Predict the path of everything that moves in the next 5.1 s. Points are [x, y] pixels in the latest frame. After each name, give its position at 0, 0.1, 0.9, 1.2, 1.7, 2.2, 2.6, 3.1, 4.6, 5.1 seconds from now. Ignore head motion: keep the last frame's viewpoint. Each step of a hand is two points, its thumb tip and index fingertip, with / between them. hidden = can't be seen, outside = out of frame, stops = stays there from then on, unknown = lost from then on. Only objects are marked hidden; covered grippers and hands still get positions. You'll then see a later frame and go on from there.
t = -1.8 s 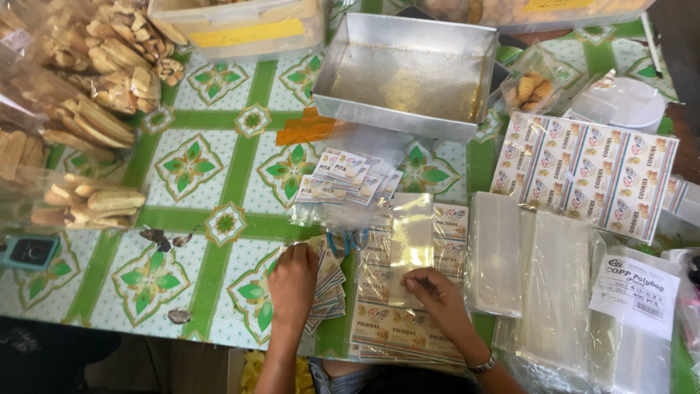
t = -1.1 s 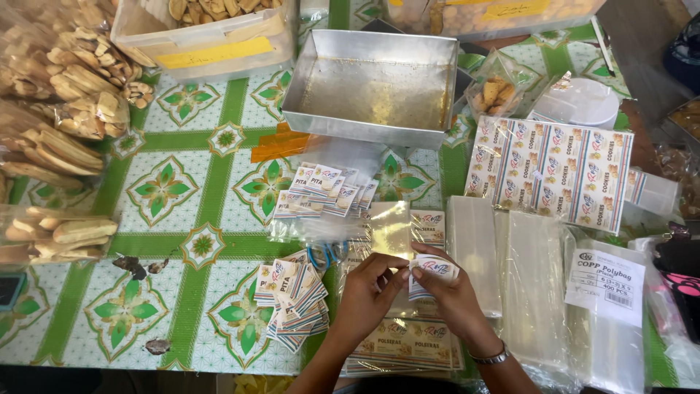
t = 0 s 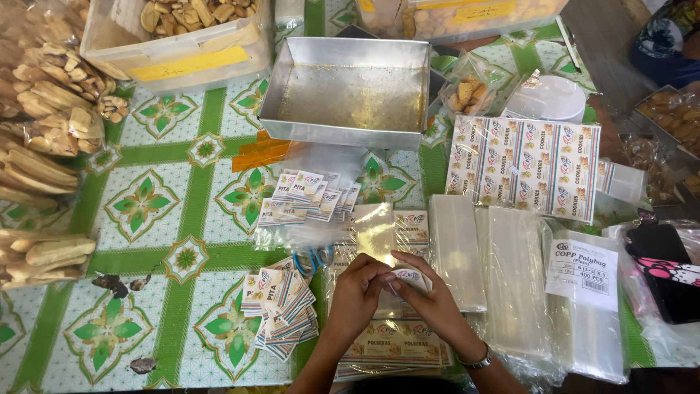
small stack of PITA labels: [410, 280] [410, 280] [411, 271] [411, 266] [407, 263] [411, 256] [411, 257] [411, 254] [438, 263] [420, 266]
PITA sticker label: hidden hidden hidden hidden hidden hidden hidden hidden [403, 259] [383, 268]
left hand: [389, 277]/[392, 275] [388, 276]/[388, 274] [382, 276]/[382, 273] [381, 277]/[382, 268] [378, 273]/[377, 263] [378, 267]/[376, 261] [379, 268]/[377, 262] [381, 269]/[377, 261] [367, 281]/[352, 265] [368, 270]/[365, 268]
right hand: [396, 287]/[395, 259] [393, 286]/[389, 263] [387, 281]/[385, 269] [391, 273]/[389, 264] [388, 270]/[384, 260] [389, 266]/[392, 254] [389, 266]/[390, 255] [391, 265]/[395, 247] [421, 259]/[434, 244] [397, 270]/[416, 253]

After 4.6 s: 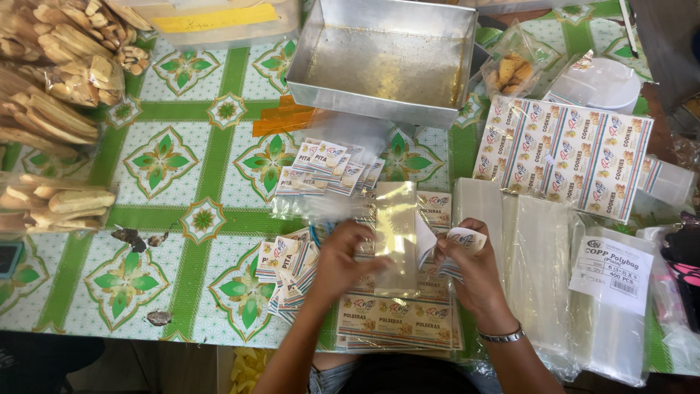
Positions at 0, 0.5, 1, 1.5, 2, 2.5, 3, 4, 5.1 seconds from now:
small stack of PITA labels: [462, 247] [441, 248] [426, 254] [433, 253] [439, 252] [446, 251] [442, 259] [437, 259] [464, 244]
clear plastic bag: [396, 239] [396, 239] [396, 239] [396, 239] [396, 239] [395, 241] [337, 168] stops
PITA sticker label: [424, 240] [402, 248] [393, 251] [393, 250] [393, 249] [394, 246] [336, 174] [331, 169] [331, 169]
left hand: [389, 259]/[375, 242] [387, 248]/[384, 245] [381, 250]/[376, 248] [379, 231]/[364, 209] [385, 305]/[390, 285] [371, 260]/[378, 256] [312, 215]/[316, 195] [415, 262]/[410, 259] [398, 245]/[397, 236]
right hand: [444, 241]/[459, 227] [417, 251]/[438, 235] [407, 256]/[429, 242] [407, 265]/[398, 243] [405, 264]/[406, 232] [436, 241]/[432, 223] [430, 250]/[427, 241] [420, 260]/[422, 246] [440, 242]/[459, 219]

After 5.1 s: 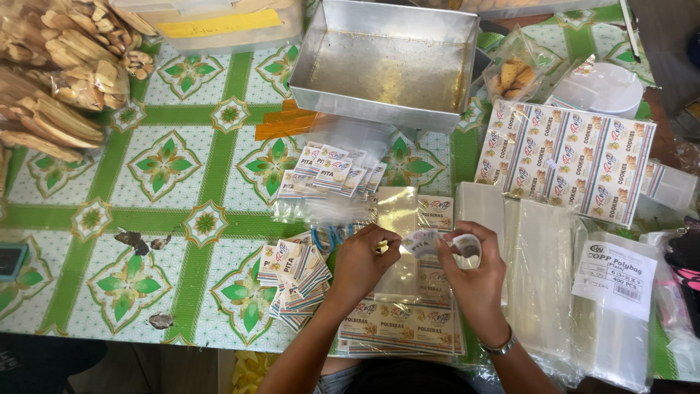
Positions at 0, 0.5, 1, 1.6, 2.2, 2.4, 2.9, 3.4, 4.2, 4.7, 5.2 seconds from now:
small stack of PITA labels: [465, 247] [439, 254] [457, 260] [440, 250] [423, 258] [428, 257] [440, 254] [453, 252] [457, 265] [444, 263] [442, 261]
clear plastic bag: [396, 243] [396, 243] [396, 243] [396, 243] [396, 243] [396, 243] [396, 243] [397, 246] [341, 173] stops
PITA sticker label: [422, 242] [415, 245] [401, 247] [402, 248] [393, 255] [394, 256] [398, 255] [394, 258] [340, 175] stops
yellow sticker backing paper: [382, 246] [360, 241] [340, 237] [365, 254] [361, 260] hidden hidden hidden [349, 256] [366, 257] [384, 258]
left hand: [399, 248]/[398, 240] [409, 257]/[407, 249] [322, 228]/[326, 227] [387, 248]/[383, 242] [379, 257]/[376, 253] [382, 261]/[376, 254] [389, 240]/[392, 228] [392, 308]/[392, 297] [366, 250]/[371, 242] [329, 232]/[343, 210] [414, 263]/[412, 259]
right hand: [441, 245]/[460, 223] [419, 252]/[439, 222] [437, 257]/[446, 238] [418, 255]/[433, 238] [404, 261]/[422, 249] [401, 268]/[416, 251] [405, 271]/[407, 239] [430, 254]/[433, 231] [448, 254]/[442, 249] [433, 254]/[433, 241] [423, 263]/[432, 250]

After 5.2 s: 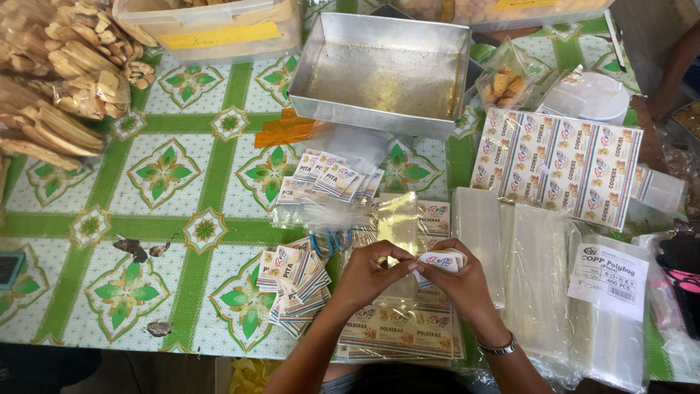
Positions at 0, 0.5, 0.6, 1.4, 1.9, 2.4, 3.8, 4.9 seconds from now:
yellow sticker backing paper: [383, 262] hidden hidden hidden hidden hidden hidden [367, 258]
left hand: [412, 266]/[410, 262] [411, 266]/[410, 262] [411, 269]/[409, 262] [408, 269]/[408, 262] [408, 264]/[405, 259] [413, 264]/[408, 260] [413, 272]/[409, 267] [363, 238]/[368, 243]
right hand: [421, 266]/[430, 254] [421, 263]/[430, 249] [419, 265]/[429, 249] [418, 264]/[429, 247] [421, 264]/[432, 238] [420, 266]/[436, 235] [419, 268]/[441, 248] [425, 273]/[445, 244]

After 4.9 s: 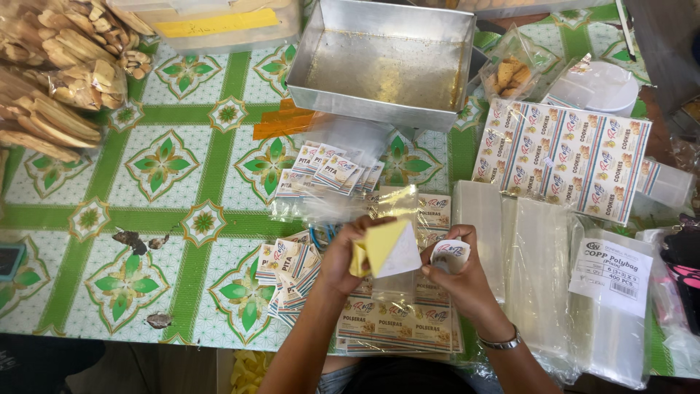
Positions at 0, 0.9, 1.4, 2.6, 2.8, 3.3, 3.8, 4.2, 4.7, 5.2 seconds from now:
small stack of PITA labels: [451, 255] [445, 253] [426, 257] hidden hidden [428, 252] [461, 260] [455, 259] [446, 259] [449, 267]
clear plastic bag: [397, 242] [397, 242] [397, 242] [397, 242] [397, 242] [398, 244] [400, 244] [332, 197] [339, 176] [339, 176]
PITA sticker label: [398, 251] [402, 249] [394, 250] [395, 249] [399, 250] [396, 252] [400, 265] [328, 195] [337, 179] [337, 179]
yellow sticker backing paper: [366, 253] [360, 255] [361, 258] hidden hidden hidden hidden hidden hidden [392, 265]
left hand: [363, 232]/[368, 237] [386, 253]/[381, 249] [380, 257]/[373, 257] [380, 229]/[379, 217] [383, 256]/[389, 240] [392, 301]/[393, 290] [391, 287]/[382, 282] [306, 220]/[310, 215] [348, 232]/[361, 208] [420, 270]/[419, 260]
right hand: [425, 268]/[446, 239] [420, 258]/[442, 239] [411, 264]/[431, 245] [410, 268]/[407, 242] [414, 267]/[413, 233] [414, 261]/[424, 230] [457, 243]/[450, 231] [448, 246]/[441, 240] [432, 253]/[435, 243] [429, 270]/[434, 257]

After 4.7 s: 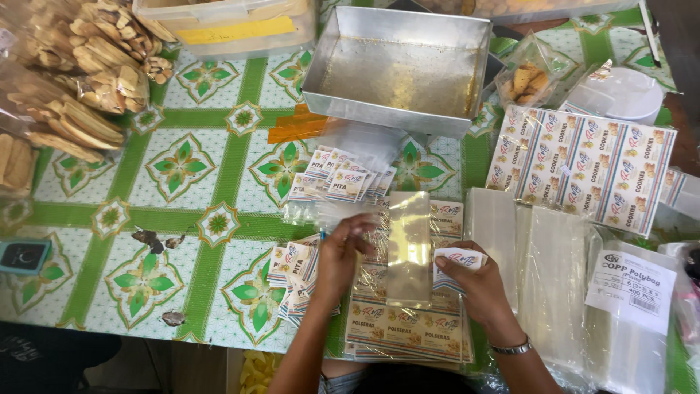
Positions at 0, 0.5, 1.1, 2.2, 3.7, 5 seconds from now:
small stack of PITA labels: [456, 267] [459, 275] [454, 281] [454, 272] [443, 263] hidden
PITA sticker label: hidden hidden hidden [429, 261] [405, 256] [410, 255]
yellow sticker backing paper: hidden [400, 271] [404, 285] hidden [374, 260] hidden
left hand: [358, 238]/[371, 213] [429, 278]/[429, 268] [422, 285]/[422, 277] [423, 269]/[416, 264] [394, 261]/[387, 260] [387, 262]/[402, 239]
right hand: [442, 260]/[445, 250] [438, 277]/[444, 264] [432, 282]/[440, 267] [430, 269]/[456, 240] [422, 264]/[442, 252] [425, 272]/[419, 239]

